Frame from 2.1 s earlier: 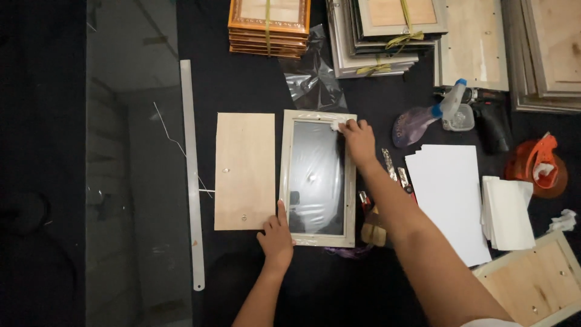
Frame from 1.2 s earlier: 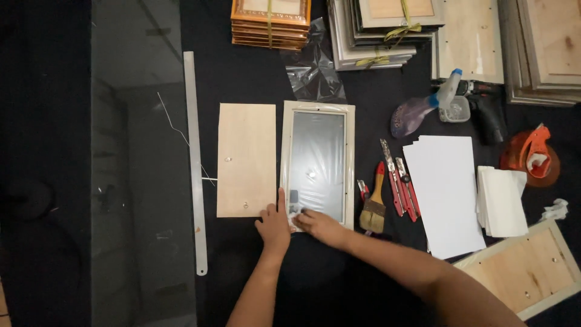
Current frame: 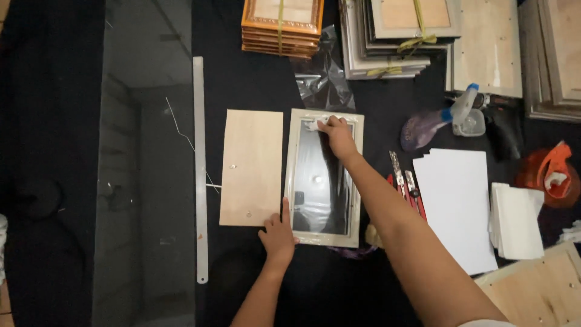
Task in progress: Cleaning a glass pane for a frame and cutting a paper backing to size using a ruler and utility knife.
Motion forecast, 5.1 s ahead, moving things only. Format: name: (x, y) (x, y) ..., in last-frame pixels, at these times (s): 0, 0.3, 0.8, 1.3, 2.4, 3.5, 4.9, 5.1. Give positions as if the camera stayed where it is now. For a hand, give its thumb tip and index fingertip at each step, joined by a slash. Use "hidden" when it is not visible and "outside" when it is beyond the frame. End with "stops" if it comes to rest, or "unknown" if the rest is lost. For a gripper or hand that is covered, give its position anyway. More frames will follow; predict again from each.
crumpled white tissue: (320, 122) (304, 180) (318, 199) (323, 128) (332, 127) (338, 126) (304, 224) (341, 227)
right hand: (324, 129)/(317, 126) (308, 188)/(301, 184) (328, 208)/(319, 204) (335, 133)/(325, 131) (341, 126)/(339, 127) (351, 127)/(346, 126) (307, 233)/(305, 231) (345, 231)/(340, 224)

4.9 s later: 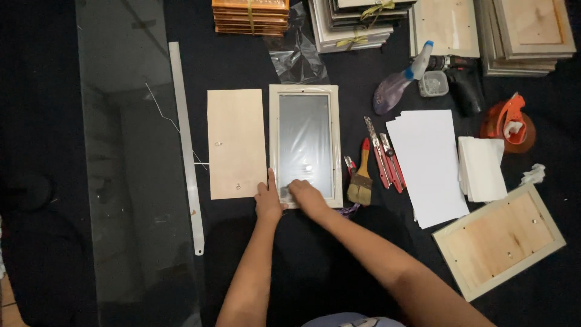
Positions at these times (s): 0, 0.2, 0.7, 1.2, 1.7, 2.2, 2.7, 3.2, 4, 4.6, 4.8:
crumpled white tissue: (290, 189) (325, 188) (328, 242) stops
cream picture frame with glass pane: (305, 146) (305, 146) (305, 146) (304, 137) (331, 115) (326, 149) (332, 115) (300, 138) (304, 145) (303, 142) (301, 141)
left hand: (286, 206)/(269, 171) (287, 205)/(269, 170) (279, 192)/(270, 188) (279, 185)/(270, 177) (312, 188)/(311, 180) (324, 192)/(324, 191) (307, 181)/(309, 170) (280, 186)/(268, 173) (275, 194)/(267, 180) (280, 200)/(272, 175) (274, 195)/(268, 175)
right hand: (294, 196)/(292, 194) (328, 190)/(323, 185) (339, 188)/(344, 180) (333, 188)/(339, 174) (336, 175)/(331, 171) (348, 164)/(335, 174) (341, 171)/(331, 175) (333, 182)/(340, 175) (326, 109)/(329, 103) (329, 76)/(334, 65) (340, 127)/(341, 128)

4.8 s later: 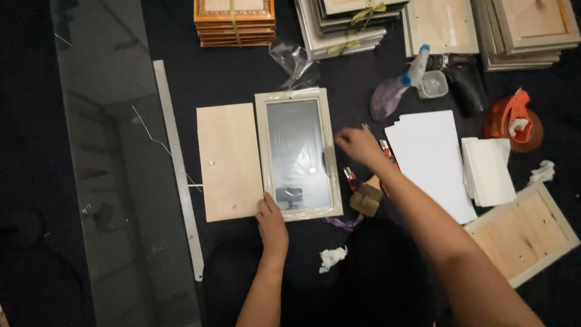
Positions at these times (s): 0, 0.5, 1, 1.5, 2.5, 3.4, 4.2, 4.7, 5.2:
white paper sheet: (435, 167) (435, 167) (435, 167) (429, 170) (311, 154) (299, 153) stops
left hand: (273, 214)/(265, 195) (287, 225)/(264, 198) (282, 208)/(257, 199) (279, 208)/(256, 201) (275, 206)/(274, 201) (276, 207)/(273, 200) (265, 213)/(268, 208) (277, 215)/(274, 211) (281, 216)/(278, 212)
right hand: (337, 139)/(338, 140) (356, 181)/(357, 176) (441, 205)/(472, 203) (461, 199)/(474, 202) (350, 186)/(351, 185) (331, 195)/(332, 184) (330, 196)/(332, 183) (337, 197)/(332, 184) (333, 198)/(334, 183)

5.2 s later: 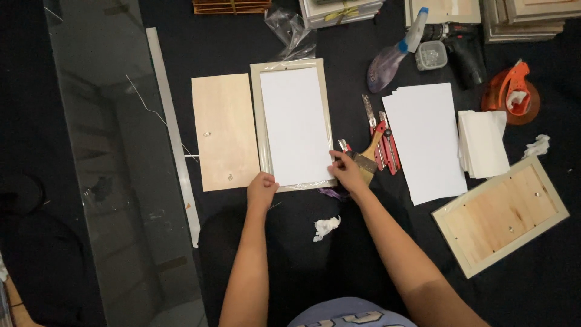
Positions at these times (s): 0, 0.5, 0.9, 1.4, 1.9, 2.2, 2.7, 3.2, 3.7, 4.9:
red utility knife with purple strap: (345, 148) (345, 148) (345, 148) (345, 148) (345, 148) (345, 148) (345, 148) (345, 148) (345, 148) (388, 138)
left hand: (277, 185)/(274, 182) (277, 186)/(276, 183) (274, 183)/(271, 178) (271, 183)/(267, 177) (274, 185)/(271, 178) (267, 180)/(271, 177) (272, 180)/(271, 174) (272, 175)/(263, 162) (272, 174)/(268, 163) (268, 177)/(266, 163)
right hand: (328, 168)/(330, 153) (329, 171)/(328, 159) (334, 162)/(331, 154) (339, 164)/(336, 156) (340, 164)/(335, 156) (340, 163)/(336, 156) (339, 163)/(336, 156) (337, 162)/(335, 155) (354, 153)/(362, 151) (391, 123)/(395, 116)

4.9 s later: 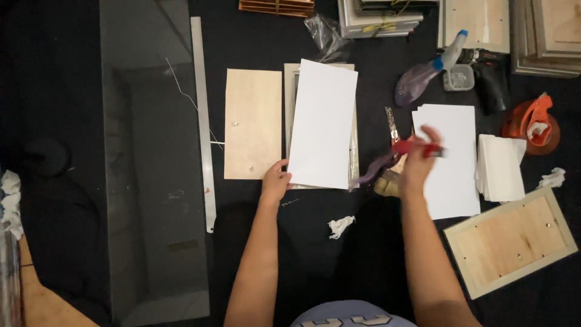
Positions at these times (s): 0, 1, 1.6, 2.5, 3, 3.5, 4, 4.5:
white paper sheet: (322, 124) (313, 145) (178, 150) (155, 153) (161, 152) (166, 143) stops
red utility knife with purple strap: (419, 148) (355, 150) (236, 147) (225, 117) (197, 139) (199, 127) (201, 127) (194, 125)
thin bent wire: (188, 97) (188, 97) (188, 97) (209, 90) (226, 71) stops
left hand: (289, 174)/(288, 161) (277, 188)/(278, 173) (168, 190)/(161, 186) (167, 206)/(152, 194) (166, 206)/(143, 200) (159, 209)/(149, 199) (161, 204)/(151, 193) (166, 203)/(154, 192)
right hand: (422, 135)/(426, 129) (338, 155)/(345, 148) (238, 159)/(237, 153) (224, 123)/(232, 119) (196, 151)/(211, 149) (201, 137)/(215, 136) (205, 139)/(210, 141) (195, 139)/(213, 137)

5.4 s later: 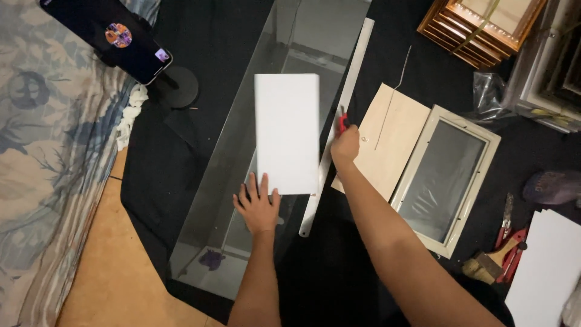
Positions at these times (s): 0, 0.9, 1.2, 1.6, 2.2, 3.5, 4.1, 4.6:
white paper sheet: (287, 134) (271, 133) (270, 133) (273, 134) (272, 130) (281, 132) (282, 132) (282, 124)
red utility knife with purple strap: (342, 123) (356, 123) (310, 135) (311, 140) (329, 162) (332, 163) (323, 167) (317, 163)
long metal ruler: (337, 128) (348, 118) (302, 138) (287, 138) (287, 138) (296, 137) (295, 135) (298, 130)
long glass sheet: (279, 114) (279, 114) (279, 114) (279, 114) (272, 122) (283, 128) stops
left hand: (274, 190)/(265, 173) (269, 192)/(258, 178) (240, 193)/(239, 179) (283, 180)/(277, 154) (225, 169)/(208, 167) (289, 167)/(296, 140) (295, 167)/(296, 136) (304, 163)/(302, 132)
right hand: (338, 133)/(349, 131) (344, 133)/(344, 133) (299, 145)/(303, 144) (308, 149)/(314, 144) (319, 174)/(318, 170) (319, 178)/(324, 175) (315, 179)/(318, 180) (310, 174)/(314, 176)

